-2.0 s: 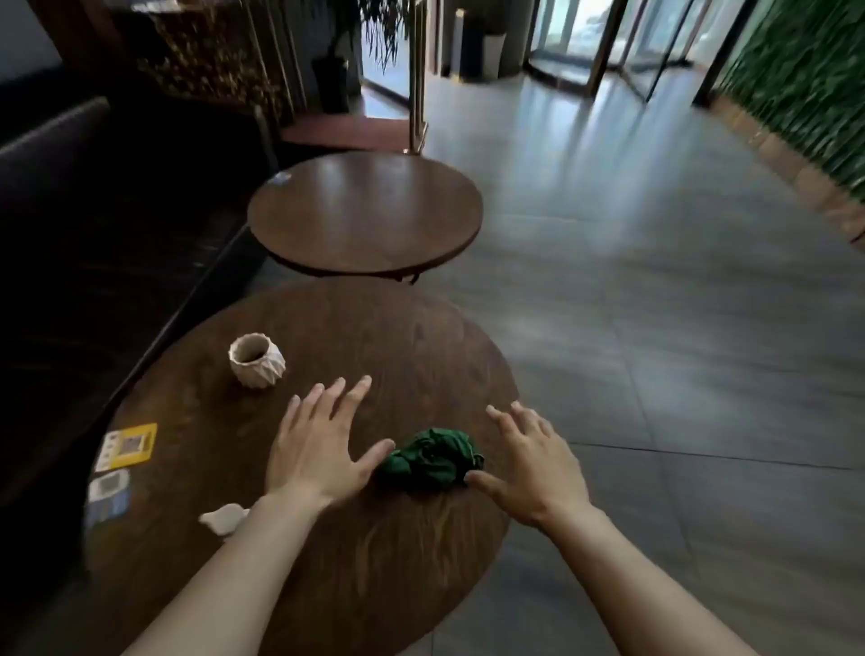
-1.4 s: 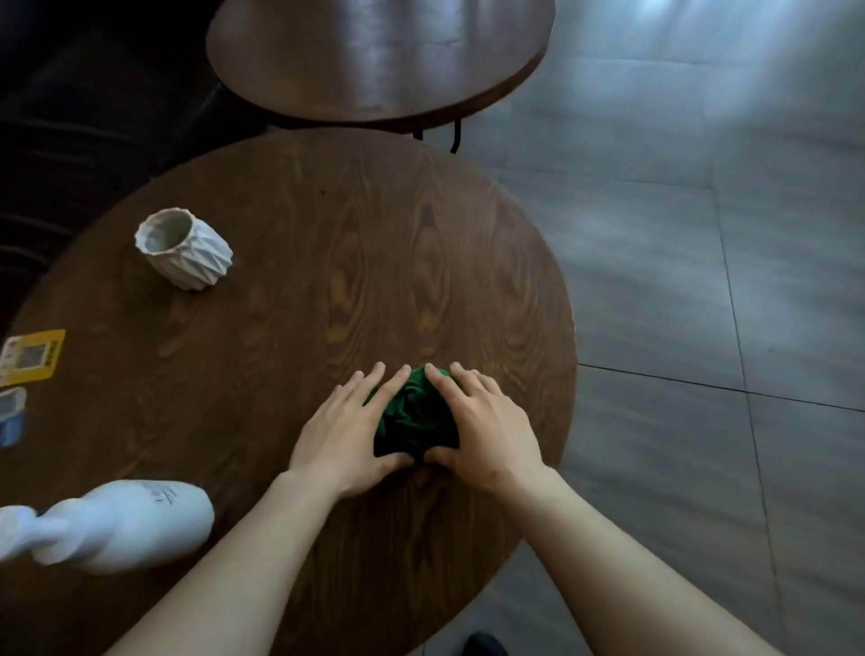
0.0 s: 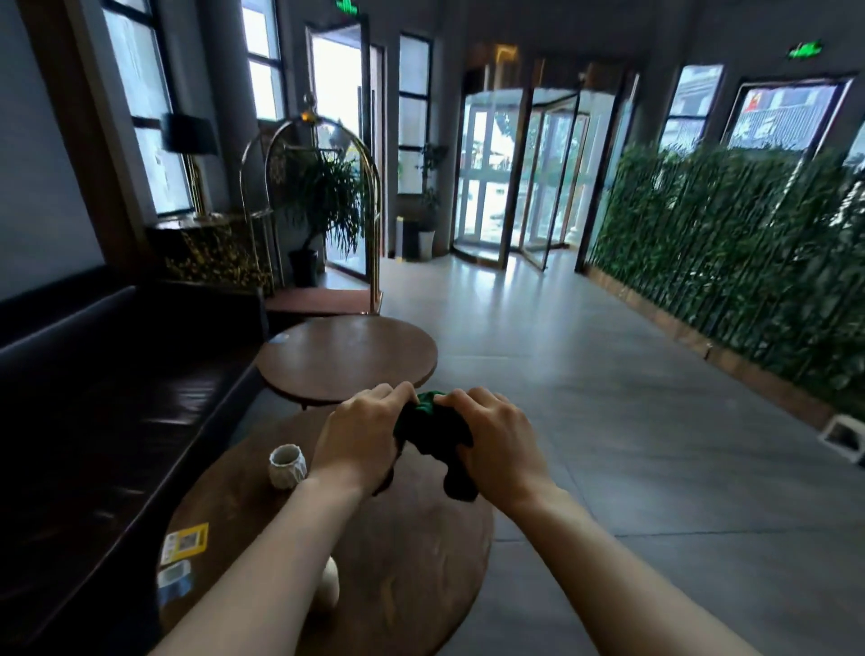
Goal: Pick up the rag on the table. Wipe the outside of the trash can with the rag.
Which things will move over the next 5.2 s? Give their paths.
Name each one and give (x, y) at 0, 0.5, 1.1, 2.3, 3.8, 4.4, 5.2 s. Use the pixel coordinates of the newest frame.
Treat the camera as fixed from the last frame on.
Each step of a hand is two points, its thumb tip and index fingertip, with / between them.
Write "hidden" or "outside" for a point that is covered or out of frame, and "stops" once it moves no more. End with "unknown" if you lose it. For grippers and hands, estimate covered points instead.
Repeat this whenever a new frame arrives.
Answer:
green rag: (432, 430) (561, 482) (645, 650) outside outside outside outside
left hand: (399, 426)/(413, 403) (482, 449)/(506, 413) (532, 590)/(562, 556) outside outside outside outside
right hand: (454, 442)/(439, 398) (575, 458)/(546, 397) (633, 604)/(600, 529) outside outside outside outside

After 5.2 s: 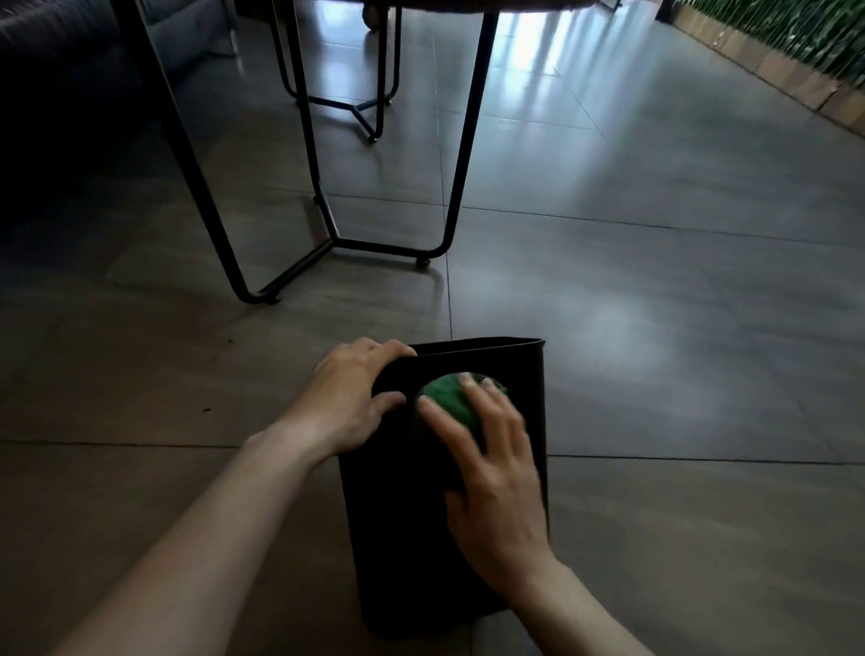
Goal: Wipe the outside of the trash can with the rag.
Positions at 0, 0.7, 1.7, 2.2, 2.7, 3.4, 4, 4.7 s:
green rag: (458, 408) (482, 403) (509, 368) (501, 396) (498, 423) (509, 374) (500, 398) (480, 527)
black trash can: (443, 484) (447, 479) (463, 485) (459, 492) (455, 489) (451, 484) (457, 477) (461, 482)
left hand: (401, 391)/(411, 350) (412, 383)/(424, 343) (424, 392)/(440, 350) stops
right hand: (444, 471)/(429, 397) (452, 454)/(437, 419) (478, 397)/(472, 354) (483, 434)/(468, 391) (489, 460)/(470, 421) (490, 406)/(495, 360) (469, 438)/(461, 396) (461, 552)/(434, 539)

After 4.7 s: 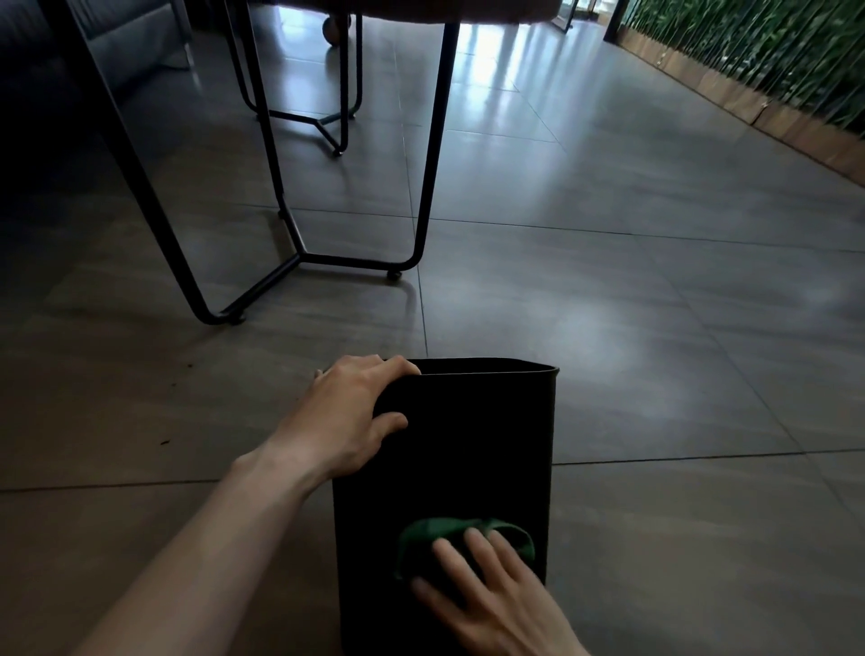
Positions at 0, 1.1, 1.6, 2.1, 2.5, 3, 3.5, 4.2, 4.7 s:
green rag: (465, 551) (628, 442) (615, 446) (520, 425) (455, 450) (441, 523) (447, 535) (434, 501) (427, 556)
black trash can: (443, 511) (436, 524) (441, 502) (433, 503) (413, 493) (412, 494) (406, 490) stops
left hand: (406, 410)/(416, 367) (376, 450)/(390, 420) (351, 382)/(359, 357) (439, 406)/(456, 331) (390, 386)/(394, 324) (383, 392)/(394, 333) (379, 387)/(386, 330) (371, 382)/(375, 326) (367, 388)/(374, 329)
right hand: (446, 580)/(417, 567) (584, 421)/(546, 378) (526, 419)/(513, 394) (465, 361)/(451, 329) (443, 462)/(447, 398) (411, 569)/(371, 567) (415, 600)/(377, 584) (422, 539)/(391, 525) (397, 597)/(360, 589)

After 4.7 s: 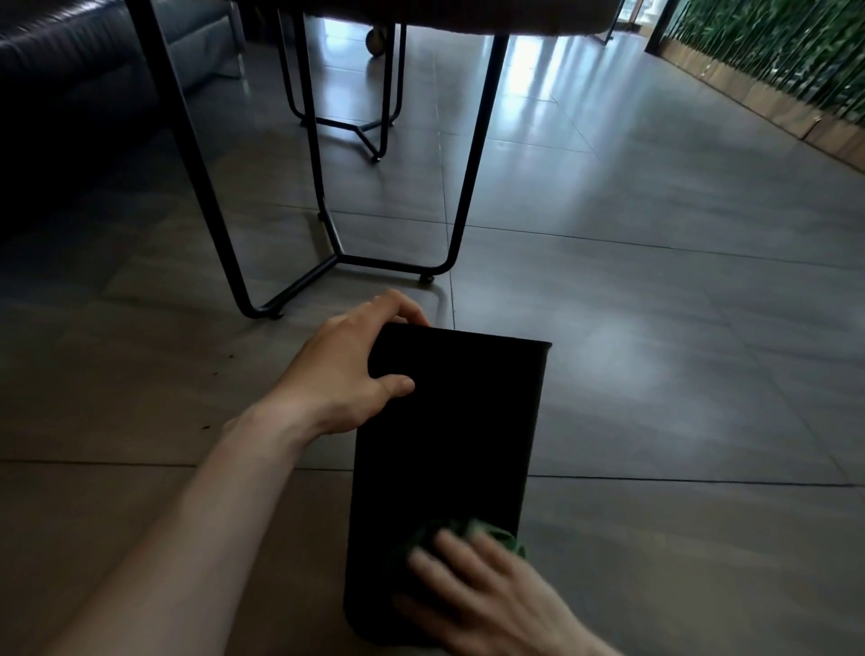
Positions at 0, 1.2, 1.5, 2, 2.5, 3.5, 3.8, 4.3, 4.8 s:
green rag: (459, 555) (476, 571) (627, 481) (579, 411) (573, 430) (447, 490) (467, 361) (466, 375) (464, 374)
black trash can: (441, 483) (440, 486) (422, 489) (399, 490) (436, 473) (419, 468) (420, 466) (420, 465) (425, 457)
left hand: (411, 384)/(421, 327) (408, 388)/(415, 330) (386, 388)/(392, 331) (354, 399)/(367, 347) (409, 367)/(439, 317) (375, 384)/(398, 349) (372, 378)/(398, 344) (373, 378)/(401, 343) (376, 376)/(407, 345)
right hand: (429, 592)/(393, 581) (449, 624)/(413, 590) (601, 429)/(605, 414) (534, 372)/(508, 362) (474, 368)/(479, 355) (415, 530)/(376, 517) (440, 398)/(423, 357) (436, 420)/(421, 370) (438, 418)/(421, 373)

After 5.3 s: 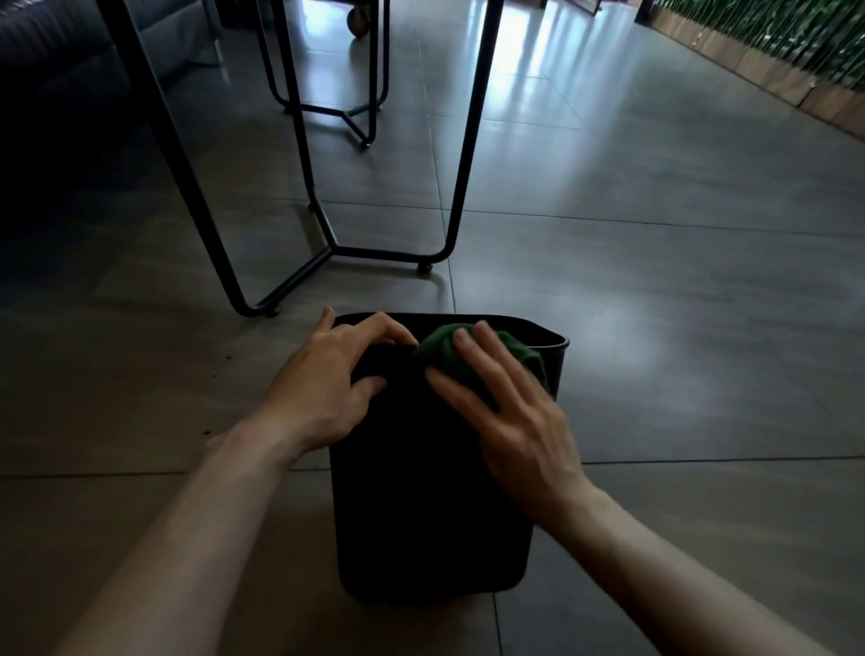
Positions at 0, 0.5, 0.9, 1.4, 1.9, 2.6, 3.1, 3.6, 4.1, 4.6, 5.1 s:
green rag: (480, 361) (484, 369) (492, 399) (498, 393) (507, 378) (483, 503) (465, 565) (489, 533) (527, 489) (710, 445) (628, 421)
black trash can: (441, 457) (439, 455) (439, 456) (443, 455) (442, 456) (441, 458) (449, 465) (453, 463) (453, 464) (449, 478) (417, 480)
left hand: (384, 372)/(413, 339) (383, 370)/(407, 336) (381, 376)/(407, 341) (383, 376)/(409, 340) (382, 375)/(408, 341) (384, 378)/(411, 343) (392, 380)/(421, 348) (393, 379)/(423, 351) (389, 381)/(415, 351) (379, 388)/(406, 359) (326, 383)/(347, 363)
right hand: (455, 412)/(435, 366) (460, 419)/(445, 375) (480, 441)/(454, 408) (494, 438)/(467, 404) (504, 422)/(479, 388) (452, 538)/(421, 518) (432, 629)/(389, 596) (452, 573)/(424, 560) (522, 528)/(491, 517) (697, 343)/(701, 374) (564, 388)/(545, 377)

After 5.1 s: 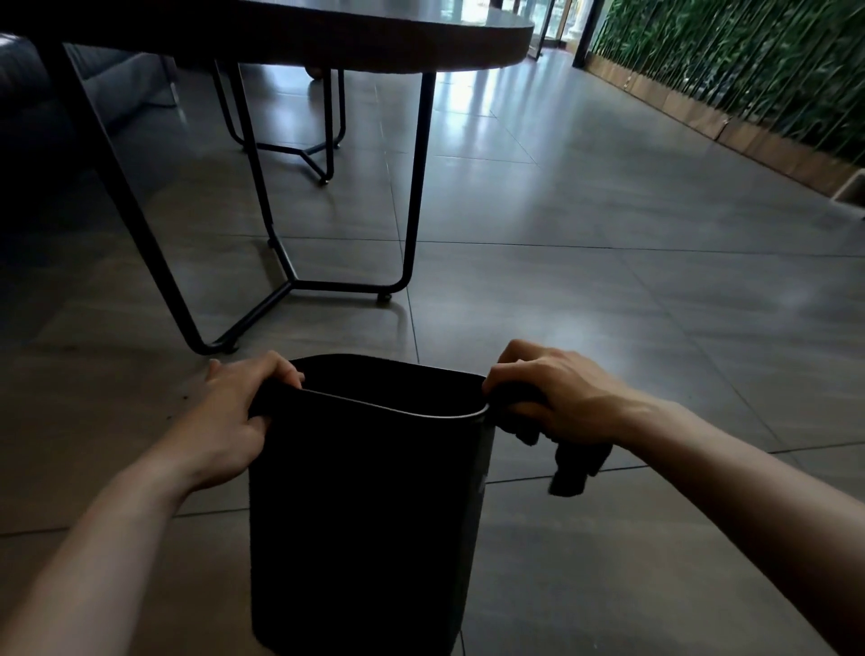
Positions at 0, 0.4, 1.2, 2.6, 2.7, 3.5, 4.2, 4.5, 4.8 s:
green rag: (557, 433) (536, 436) (395, 506) (395, 397) (436, 495) (410, 384) (438, 526) (410, 391) (405, 513)
black trash can: (368, 503) (389, 498) (353, 497) (360, 505) (356, 504) (359, 508) (358, 510) (363, 510) (366, 511)
left hand: (278, 417)/(297, 396) (369, 375)/(382, 335) (324, 389)/(332, 349) (334, 402)/(339, 366) (329, 403)/(335, 364) (335, 406)/(337, 371) (327, 411)/(331, 374) (340, 405)/(343, 371) (332, 408)/(335, 371)
right hand: (501, 406)/(484, 397) (430, 376)/(428, 360) (364, 587)/(330, 561) (386, 448)/(358, 421) (384, 557)/(347, 543) (415, 419)/(390, 386) (376, 588)/(344, 580) (396, 432)/(373, 402) (389, 557)/(356, 545)

